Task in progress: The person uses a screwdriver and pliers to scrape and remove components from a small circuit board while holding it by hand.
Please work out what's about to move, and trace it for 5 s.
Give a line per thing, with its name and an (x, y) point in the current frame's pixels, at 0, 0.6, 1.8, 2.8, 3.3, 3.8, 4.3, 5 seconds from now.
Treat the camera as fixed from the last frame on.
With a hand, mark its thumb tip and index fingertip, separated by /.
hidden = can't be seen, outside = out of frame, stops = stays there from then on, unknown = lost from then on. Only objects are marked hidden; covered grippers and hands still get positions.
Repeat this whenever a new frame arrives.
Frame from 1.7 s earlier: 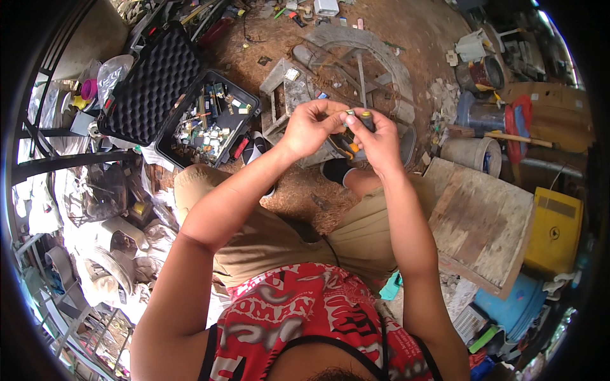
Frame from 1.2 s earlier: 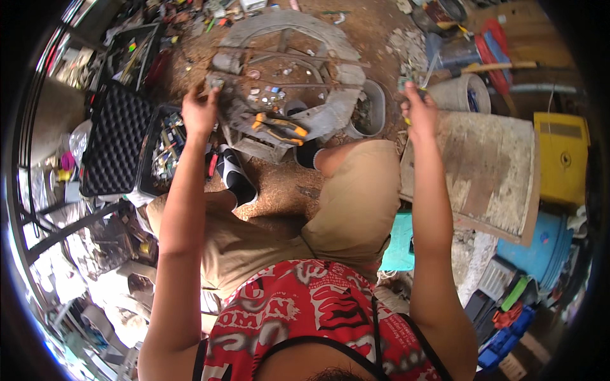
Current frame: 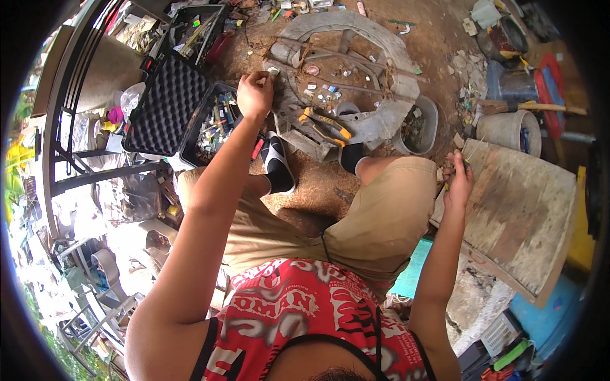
screwdriver with black and yellow handle: (462, 162) (336, 81) (309, 72) (316, 115) (321, 109) (322, 112) (313, 77) (309, 78)
small circuit board with metal shield: (262, 80) (288, 97) (287, 93) (263, 77) (266, 79) (270, 79) (276, 91) (283, 92)
left hand: (271, 79)/(264, 76) (289, 110)/(286, 88) (291, 106)/(286, 79) (257, 80)/(263, 66) (262, 82)/(268, 67) (265, 82)/(273, 71) (281, 96)/(276, 83) (281, 98)/(276, 92)
right hand: (459, 153)/(456, 152) (334, 102)/(335, 88) (295, 85)/(298, 84) (320, 123)/(308, 101) (329, 122)/(313, 102) (325, 120)/(311, 101) (300, 89)/(306, 72) (290, 94)/(296, 87)

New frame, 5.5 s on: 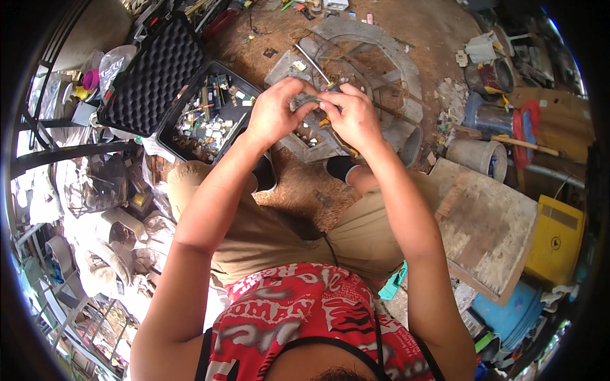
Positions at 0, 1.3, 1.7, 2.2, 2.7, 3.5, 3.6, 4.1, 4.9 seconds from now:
screwdriver with black and yellow handle: (331, 86) (311, 83) (328, 74) (359, 76) (338, 80) (327, 77) (329, 74) stops
pliers with orange and black handles: (335, 133) (335, 133) (335, 133) (335, 133) (335, 133) (335, 133) (335, 133) (335, 133) (385, 94)
small circuit board with metal shield: (313, 99) (299, 95) (304, 93) (306, 99) (306, 99) (309, 97) (311, 96) stops
left hand: (313, 105)/(308, 90) (302, 100)/(299, 88) (305, 101)/(302, 90) (305, 102)/(304, 96) (306, 102)/(304, 95) (310, 102)/(304, 95) (311, 101)/(305, 95) (315, 99)/(302, 95) (314, 97)/(304, 96)
right hand: (325, 102)/(323, 95) (311, 99)/(304, 93) (322, 98)/(315, 82) (341, 83)/(347, 62) (331, 87)/(343, 58) (314, 86)/(333, 55) (311, 84)/(331, 52) (309, 85)/(330, 47) (382, 120)/(396, 95)

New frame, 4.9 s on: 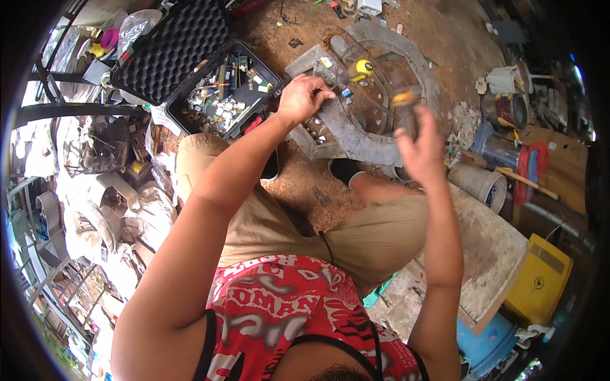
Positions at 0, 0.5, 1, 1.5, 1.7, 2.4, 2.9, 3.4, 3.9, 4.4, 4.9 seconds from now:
screwdriver with black and yellow handle: (354, 73) (351, 71) (357, 75) (370, 125) (384, 136) (388, 153) (394, 149) (381, 144) (393, 126) (430, 102) (377, 118)
pliers with orange and black handles: (406, 107) (454, 81) (356, 124) (351, 137) stops
small circuit board with metal shield: (330, 90) (327, 90) (335, 86) (339, 101) (341, 100) (339, 92) (340, 86) (346, 83) (344, 90) (343, 94) (354, 109)
left hand: (331, 95)/(322, 92) (330, 95)/(319, 92) (336, 91)/(325, 86) (338, 102)/(334, 96) (341, 107)/(344, 94) (342, 92)/(346, 85) (341, 94)/(347, 82) (348, 90)/(351, 67) (347, 95)/(354, 74) (337, 99)/(353, 83) (349, 102)/(360, 92)
right hand: (397, 130)/(414, 108) (420, 102)/(447, 72) (351, 135)/(369, 116) (406, 135)/(399, 110) (390, 157)/(388, 126) (386, 164)/(388, 141) (394, 161)/(392, 136) (383, 155)/(384, 128) (404, 147)/(395, 120) (426, 111)/(427, 92) (359, 115)/(368, 100)

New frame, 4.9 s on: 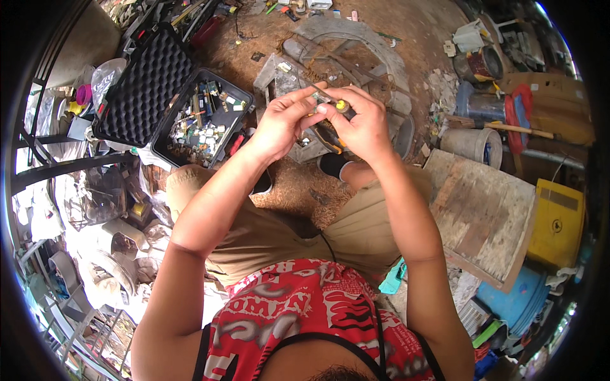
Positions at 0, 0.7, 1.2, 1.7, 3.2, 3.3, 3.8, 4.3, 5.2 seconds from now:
screwdriver with black and yellow handle: (341, 106) (360, 97) (347, 97) (358, 101) (350, 92) (353, 86) (342, 93) (343, 93) (341, 67)
small circuit board with metal shield: (317, 103) (323, 96) (325, 92) (326, 93) (324, 100) (323, 97) (319, 85) (326, 87) (258, 43)
left hand: (311, 98)/(321, 86) (319, 103)/(317, 82) (323, 103)/(319, 85) (321, 96)/(325, 94) (318, 97)/(320, 98) (318, 91)/(321, 93) (311, 92)/(312, 82) (319, 94)/(320, 82) (249, 46)/(250, 39)
right hand: (323, 107)/(328, 91) (333, 98)/(329, 91) (337, 100)/(335, 86) (333, 93)/(337, 89) (328, 98)/(326, 97) (328, 93)/(325, 94) (326, 87)/(333, 82) (330, 89)/(331, 81) (345, 71)/(344, 60)

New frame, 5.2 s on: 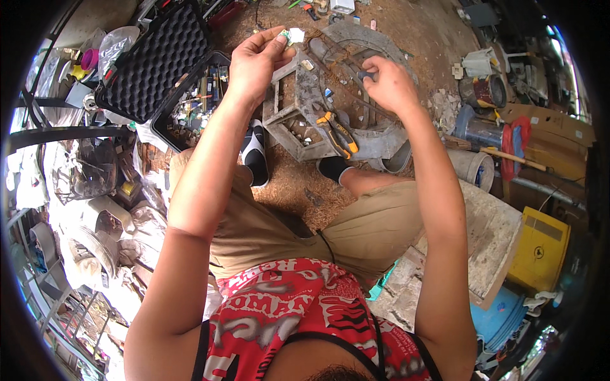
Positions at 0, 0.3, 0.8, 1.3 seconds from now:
screwdriver with black and yellow handle: (363, 75) (353, 74) stops
small circuit board with metal shield: (292, 36) (303, 43) (303, 44) (295, 40)
right hand: (367, 80)/(368, 68) (352, 75)/(352, 65) (351, 80)/(346, 72) (350, 79)/(348, 69)

